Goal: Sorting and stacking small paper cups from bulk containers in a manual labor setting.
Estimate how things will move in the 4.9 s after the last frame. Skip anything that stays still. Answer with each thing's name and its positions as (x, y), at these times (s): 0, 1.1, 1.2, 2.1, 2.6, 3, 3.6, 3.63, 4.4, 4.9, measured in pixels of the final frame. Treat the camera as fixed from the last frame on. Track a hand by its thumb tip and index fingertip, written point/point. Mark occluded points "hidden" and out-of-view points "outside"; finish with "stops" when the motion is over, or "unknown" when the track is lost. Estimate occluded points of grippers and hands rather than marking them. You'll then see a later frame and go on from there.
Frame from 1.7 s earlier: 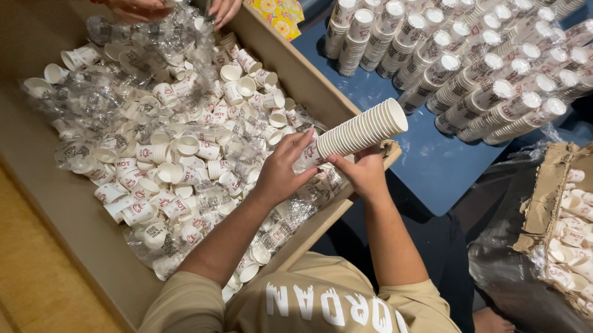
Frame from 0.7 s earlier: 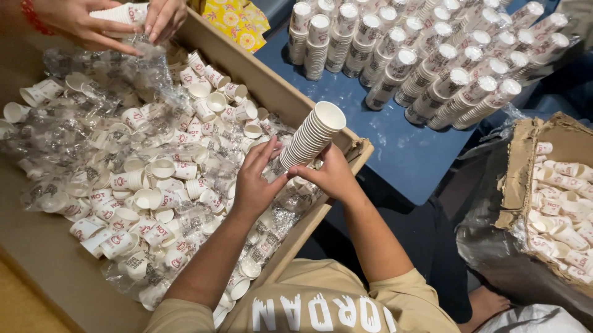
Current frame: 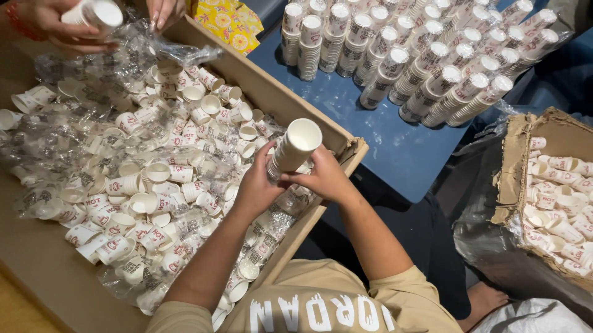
tall stack of paper cups: (292, 151) (268, 168) (267, 166) (270, 178) (267, 176) (280, 162) (264, 186) (264, 187) (282, 219) (278, 207)
clear plastic sleeve: (287, 190) (270, 183) (269, 184) (275, 187) (266, 179) (275, 167) (261, 179) (261, 181) (284, 223) (276, 207)
left hand: (295, 185)/(271, 139) (288, 174)/(268, 150) (287, 173)/(269, 148) (273, 163)/(278, 154) (253, 168)/(247, 150) (262, 184)/(254, 169) (267, 175)/(259, 173) (263, 176)/(256, 174) (254, 167)/(254, 157) (272, 171)/(276, 159)
right hand: (286, 176)/(293, 143) (274, 190)/(262, 151) (276, 186)/(265, 149) (286, 173)/(275, 162) (289, 158)/(294, 152) (311, 132)/(314, 133) (283, 160)/(281, 160) (278, 166)/(275, 161) (269, 152)/(266, 142) (292, 208)/(290, 177)

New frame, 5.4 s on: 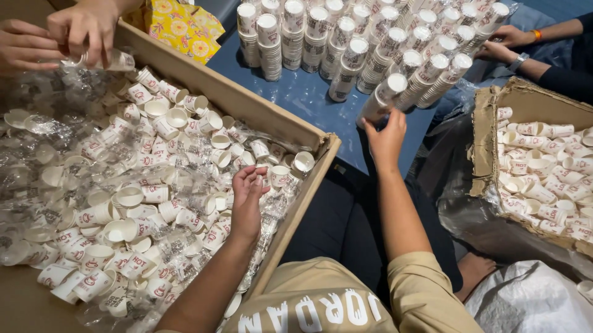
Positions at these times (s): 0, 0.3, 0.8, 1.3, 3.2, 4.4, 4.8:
tall stack of paper cups: (382, 100) (383, 82) (388, 69) (395, 28) stops
clear plastic sleeve: (382, 100) (383, 82) (388, 69) (395, 28) stops
left hand: (257, 179)/(255, 167) (258, 180)/(257, 168) (267, 182)/(263, 168) (313, 230)/(301, 175) (211, 229)/(188, 206) (220, 226)/(192, 196) (215, 225)/(176, 195)
right hand: (362, 121)/(384, 107) (364, 105)/(389, 92) (365, 96)/(392, 82) (413, 78)/(482, 54) (423, 80)/(439, 64) (378, 77)/(377, 53) (396, 71)/(447, 60)

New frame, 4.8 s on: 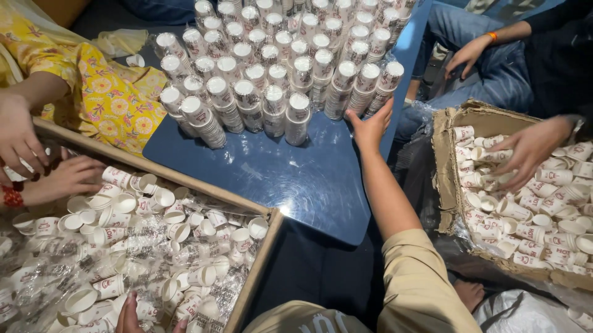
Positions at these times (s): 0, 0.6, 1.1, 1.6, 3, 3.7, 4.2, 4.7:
tall stack of paper cups: (296, 118) (296, 118) (287, 111) (290, 98) (135, 202) stops
clear plastic sleeve: (296, 118) (296, 118) (287, 111) (290, 98) (135, 202) stops
left hand: (180, 315)/(130, 297) (185, 315)/(134, 297) (186, 318)/(132, 299) (183, 320)/(129, 300) (189, 311)/(140, 289) (188, 278)/(189, 262) (197, 278)/(196, 245) (167, 306)/(172, 296)
right hand: (348, 110)/(396, 93) (355, 92)/(394, 76) (280, 147)/(265, 140) (284, 136)/(271, 126) (263, 146)/(262, 147) (196, 259)/(195, 248) (194, 280)/(182, 256) (185, 272)/(178, 247)

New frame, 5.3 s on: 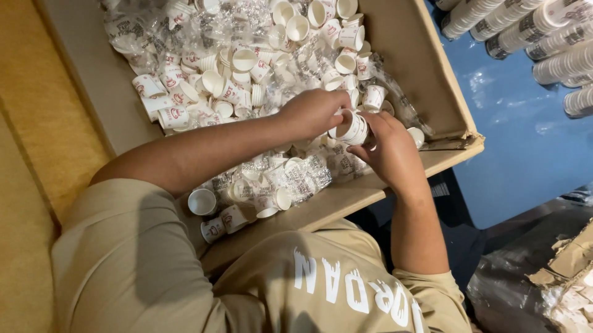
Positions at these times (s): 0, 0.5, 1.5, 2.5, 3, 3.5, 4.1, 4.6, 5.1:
short stack of paper cups: (352, 128) (369, 116) (365, 125) (364, 124) (389, 116) (381, 117) (356, 134) (344, 153) (363, 130)
left hand: (342, 118)/(345, 111) (303, 135)/(305, 123) (367, 89)/(366, 97) (367, 118)/(368, 86) (335, 133)/(335, 128) (336, 132)/(341, 107) (342, 142)/(374, 76) (351, 122)/(368, 68) (313, 139)/(315, 134)
right hand: (350, 151)/(358, 114) (358, 137)/(371, 105) (357, 149)/(370, 106) (358, 151)/(374, 107) (366, 141)/(409, 92) (366, 143)/(411, 90) (360, 162)/(360, 115) (350, 179)/(344, 129) (365, 156)/(382, 107)

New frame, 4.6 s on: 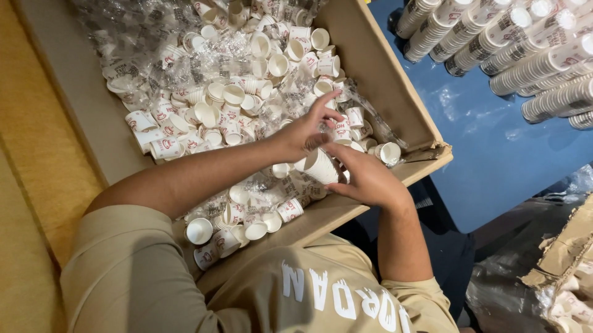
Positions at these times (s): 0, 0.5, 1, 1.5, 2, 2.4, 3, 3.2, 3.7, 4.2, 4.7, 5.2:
short stack of paper cups: (322, 167) (336, 145) (334, 146) (336, 142) (337, 139) (343, 134) (342, 135) (343, 135) (334, 144) (331, 150) (344, 139) (345, 141)
left hand: (324, 138)/(334, 90) (295, 158)/(297, 153) (303, 140)/(310, 134) (322, 137)/(328, 119) (309, 101)/(310, 92) (285, 180)/(291, 176) (283, 181)/(291, 177) (284, 180)/(290, 176) (308, 104)/(310, 97) (324, 127)/(334, 116) (296, 167)/(297, 151) (305, 169)/(309, 167)
right hand: (330, 191)/(319, 146) (341, 169)/(349, 123) (339, 172)/(340, 124) (338, 170)/(347, 119) (331, 178)/(344, 124) (334, 169)/(358, 114) (335, 170)/(356, 114) (336, 170)/(358, 113) (335, 176)/(345, 119) (331, 182)/(347, 118) (336, 173)/(358, 110) (338, 174)/(358, 111)

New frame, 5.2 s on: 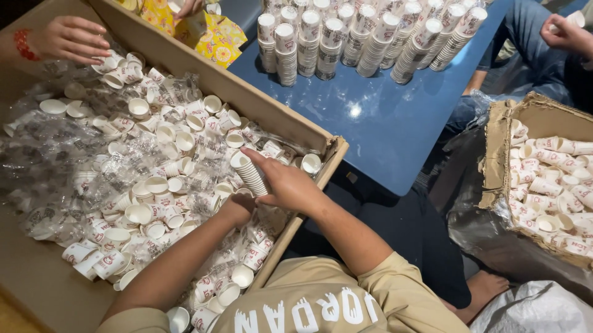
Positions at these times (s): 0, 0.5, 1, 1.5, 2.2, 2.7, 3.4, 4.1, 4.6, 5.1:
short stack of paper cups: (249, 174) (251, 174) (248, 180) (245, 186) (252, 162) (251, 166) (249, 168) (241, 176) (255, 155) (246, 165)
left hand: (251, 209)/(254, 205) (249, 217)/(249, 216) (213, 168)/(205, 151) (234, 178)/(232, 182) (245, 220)/(243, 209) (241, 212)/(240, 201) (245, 214)/(244, 206) (224, 168)/(218, 160) (220, 159)/(217, 158) (215, 186)/(221, 181)
right hand: (260, 204)/(245, 145) (261, 203)/(245, 145) (265, 209)/(241, 157) (265, 213)/(236, 160) (256, 194)/(253, 133) (256, 197)/(252, 136) (256, 200)/(250, 139) (265, 198)/(237, 154) (258, 189)/(261, 129) (257, 195)/(250, 134)

